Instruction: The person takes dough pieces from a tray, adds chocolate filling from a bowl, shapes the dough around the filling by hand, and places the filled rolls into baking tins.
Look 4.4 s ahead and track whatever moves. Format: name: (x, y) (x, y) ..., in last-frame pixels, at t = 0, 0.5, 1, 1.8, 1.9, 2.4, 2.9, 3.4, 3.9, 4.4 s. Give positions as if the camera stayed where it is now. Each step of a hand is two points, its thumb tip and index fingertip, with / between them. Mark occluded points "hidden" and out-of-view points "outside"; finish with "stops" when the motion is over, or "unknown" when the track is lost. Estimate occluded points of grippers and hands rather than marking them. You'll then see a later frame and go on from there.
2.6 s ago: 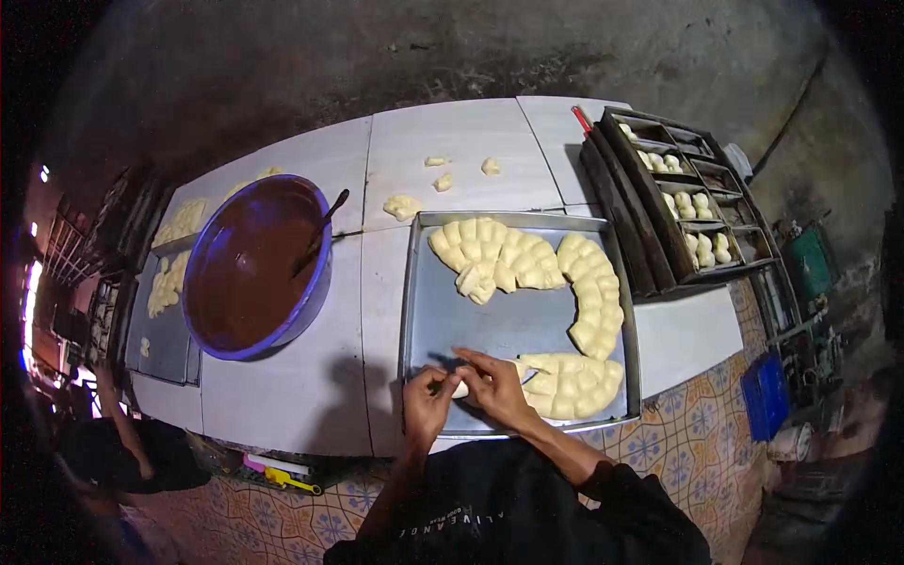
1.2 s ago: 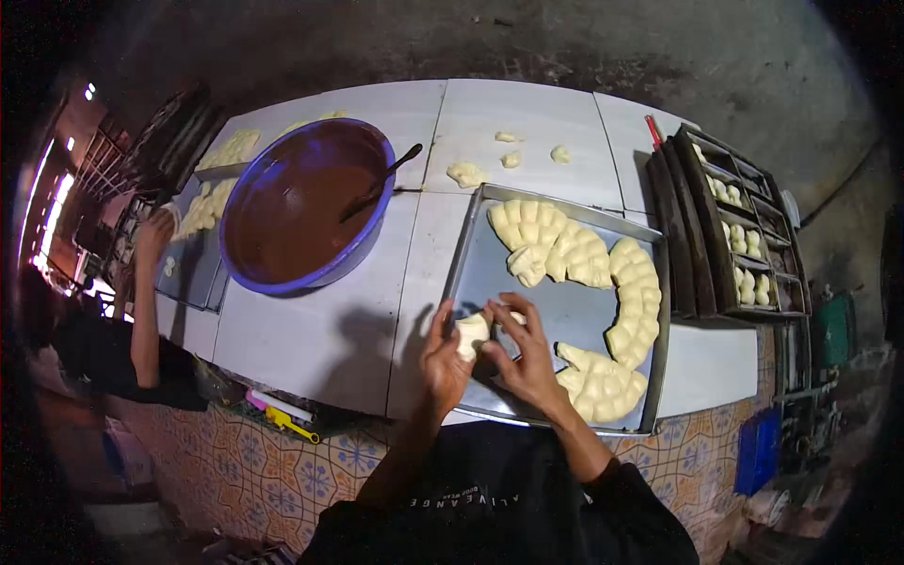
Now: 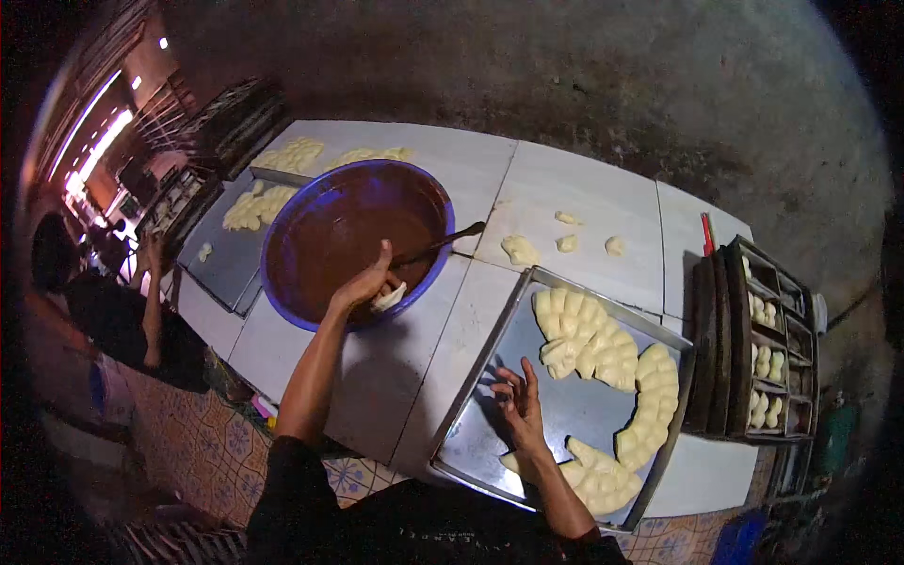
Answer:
pale dough piece: (538, 414) (538, 414) (538, 414) (533, 383) (526, 390) (752, 266) (737, 265) hidden hidden hidden
pale dough piece: (388, 295) (490, 382) (502, 420) (522, 392) (518, 397) (749, 278) (739, 275) hidden hidden hidden
pale dough piece: hidden hidden hidden hidden hidden hidden hidden hidden (639, 390) (508, 442)
left hand: (389, 244)/(398, 293) (479, 384)/(484, 368) (498, 418)/(496, 417) (459, 421)/(460, 406) (466, 419)/(468, 406) (492, 357)/(493, 351) (463, 359)/(464, 358) (475, 389)/(481, 387) (486, 401)/(516, 398) (470, 396)/(517, 386)
right hand: (505, 402)/(526, 358) (499, 403)/(502, 387) (509, 423)/(510, 408) (525, 395)/(535, 377) (512, 402)/(522, 381) (742, 280)/(746, 261) (770, 280)/(778, 262) (579, 446)/(579, 425) (583, 407)/(628, 367) (505, 435)/(515, 417)

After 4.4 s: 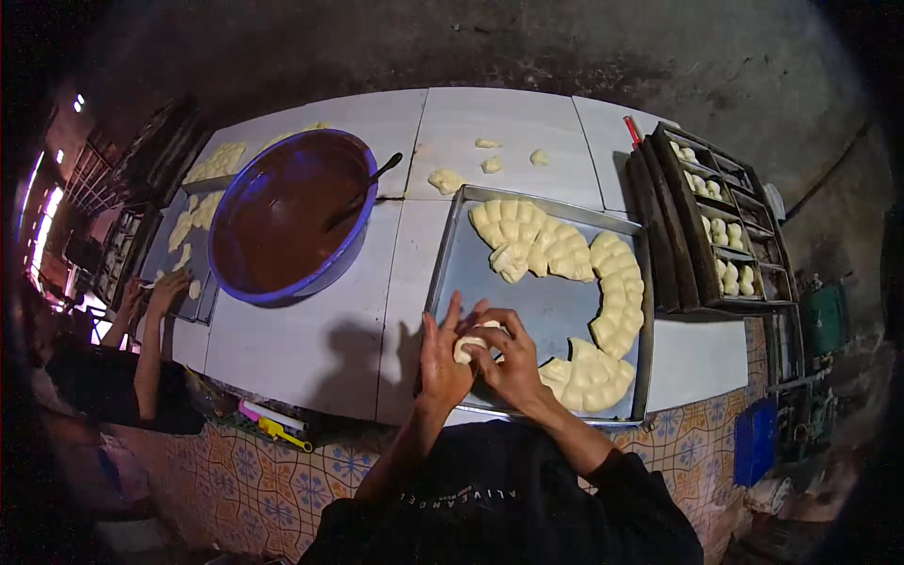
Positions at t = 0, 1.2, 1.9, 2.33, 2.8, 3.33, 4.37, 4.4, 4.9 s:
pale dough piece: (470, 345) (345, 230) (470, 326) (481, 350) (503, 320) stops
pale dough piece: hidden hidden hidden hidden hidden (599, 326) (470, 347) (471, 342) (328, 259)
left hand: (425, 316)/(470, 298) (330, 201)/(341, 241) (463, 339)/(466, 321) (474, 341)/(471, 340) (440, 331)/(433, 319) (446, 339)/(449, 336) (439, 336)/(467, 327) (424, 330)/(467, 320) (320, 205)/(332, 245)
right hand: (472, 347)/(474, 324) (470, 323)/(478, 281) (477, 332)/(479, 321) (483, 335)/(480, 316) (505, 336)/(502, 305) (595, 324)/(602, 309) (449, 361)/(444, 321) (449, 362)/(446, 314) (486, 330)/(488, 277)

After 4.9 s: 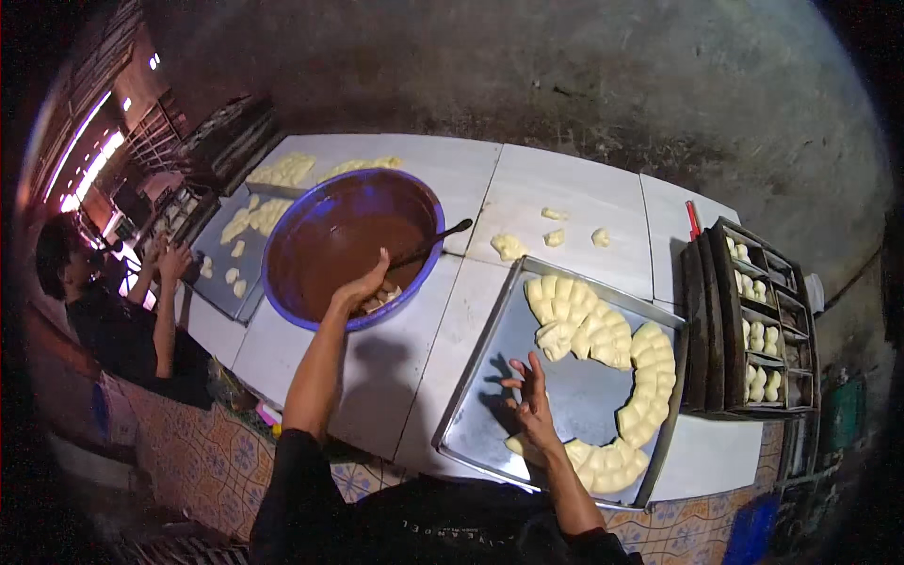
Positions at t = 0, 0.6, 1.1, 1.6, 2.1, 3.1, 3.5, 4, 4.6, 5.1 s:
pale dough piece: (542, 395) (542, 395) (542, 395) (542, 395) (525, 383) hidden hidden hidden hidden hidden
pale dough piece: (379, 298) (498, 372) (500, 420) (516, 417) (516, 399) hidden hidden hidden hidden hidden
pale dough piece: hidden hidden hidden hidden hidden hidden hidden (509, 441) (472, 425) (506, 418)
pale dough piece: hidden hidden hidden hidden hidden hidden hidden hidden (699, 364) (578, 394)
left hand: (381, 245)/(385, 284) (471, 359)/(489, 361) (506, 408)/(504, 410) (507, 440)/(505, 390) (454, 394)/(453, 382) (483, 330)/(478, 330) (452, 353)/(448, 353) (472, 414)/(472, 411) (487, 421)/(493, 416) (479, 396)/(491, 369)
right hand: (520, 406)/(532, 353) (505, 393)/(507, 375) (506, 419)/(506, 405) (520, 422)/(509, 396) (510, 406)/(517, 386) (755, 257)/(769, 236) (727, 294)/(727, 270) (510, 450)/(509, 435) (673, 389)/(691, 366) (506, 415)/(510, 397)

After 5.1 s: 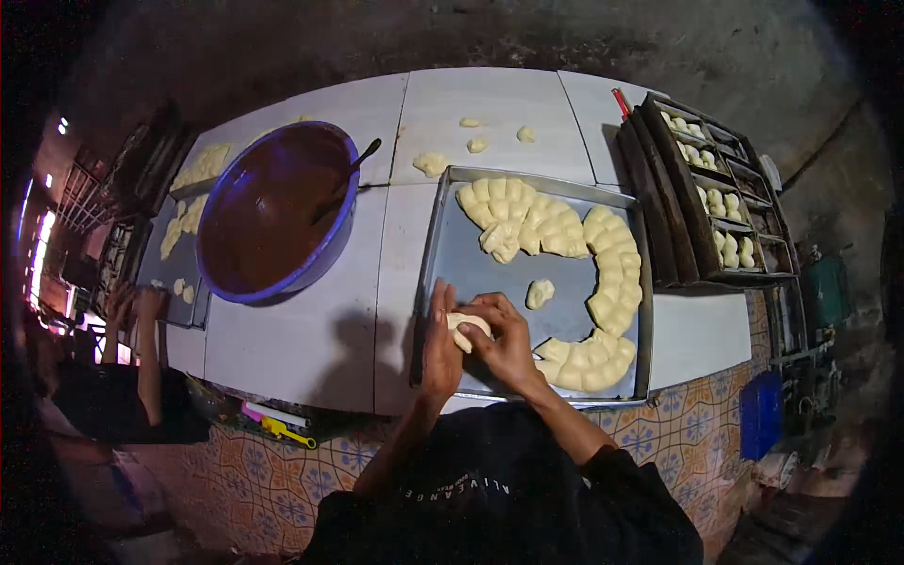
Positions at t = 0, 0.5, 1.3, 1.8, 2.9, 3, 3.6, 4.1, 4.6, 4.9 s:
pale dough piece: (468, 331) (461, 328) (448, 313) (440, 304) (474, 346) (489, 321) hidden hidden hidden hidden
pale dough piece: (540, 294) (540, 294) (540, 294) (540, 294) (540, 294) (540, 294) (481, 322) (475, 302) (317, 247) (444, 294)
left hand: (431, 313)/(439, 285) (431, 328)/(448, 321) (321, 202)/(330, 236) (430, 301)/(441, 293) (446, 352)/(448, 332) (437, 339)/(439, 327) (467, 327)/(462, 307) (377, 313)/(469, 296) (309, 203)/(326, 238) (359, 260)/(417, 266)
right hand: (466, 327)/(465, 307) (437, 342)/(428, 300) (473, 292)/(475, 260) (457, 332)/(455, 308) (480, 350)/(470, 321) (489, 340)/(483, 310) (478, 320)/(476, 301) (464, 329)/(447, 289) (465, 319)/(461, 282) (459, 303)/(448, 290)

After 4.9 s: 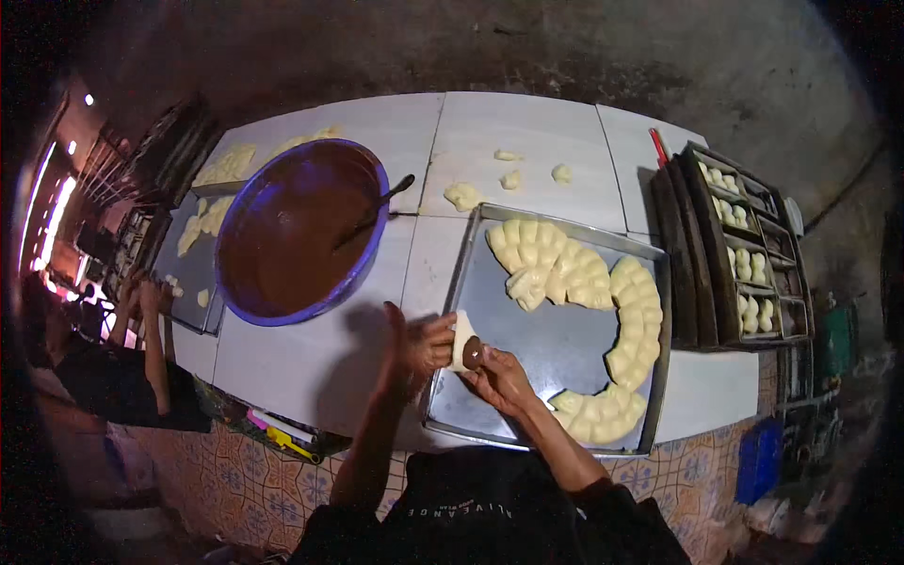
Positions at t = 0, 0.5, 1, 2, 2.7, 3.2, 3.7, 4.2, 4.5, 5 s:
pale dough piece: (465, 343) (489, 381) (495, 405) (510, 372) stops
pale dough piece: hidden hidden hidden (572, 402) (467, 400) (479, 404) (308, 270) (355, 263) (459, 350) (481, 393)
left hand: (381, 301)/(440, 310) (479, 386)/(480, 379) (488, 401)/(488, 393) (450, 378)/(456, 374) (442, 380)/(475, 361) (458, 393)/(468, 377) (308, 229)/(321, 237) (297, 227)/(368, 244) (399, 331)/(448, 330) (478, 386)/(480, 381)
right hand: (479, 353)/(469, 336) (494, 385)/(493, 368) (490, 396)/(486, 365) (574, 406)/(575, 391) (477, 398)/(470, 370) (455, 412)/(444, 383) (469, 399)/(484, 326) (480, 354)/(474, 325) (478, 358)/(472, 347) (482, 395)/(480, 378)

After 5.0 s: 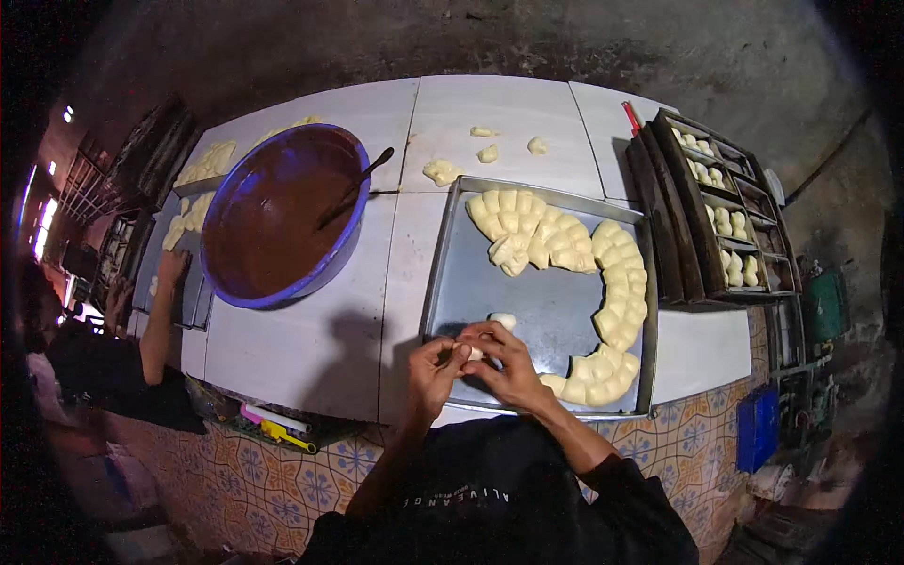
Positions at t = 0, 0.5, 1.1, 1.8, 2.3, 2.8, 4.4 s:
pale dough piece: (472, 353) (511, 360) (526, 335) stops
pale dough piece: hidden hidden (579, 364) (470, 363) (469, 358) hidden (492, 380)
left hand: (468, 349)/(470, 344) (476, 368)/(476, 356) (427, 348)/(432, 347) (453, 346)/(458, 321) (442, 348)/(466, 342) (297, 207)/(314, 237) (487, 374)/(481, 368)
right hand: (473, 357)/(469, 339) (511, 371)/(506, 337) (581, 366)/(582, 352) (471, 360)/(469, 333) (452, 367)/(439, 337) (474, 349)/(477, 285) (491, 374)/(479, 354)

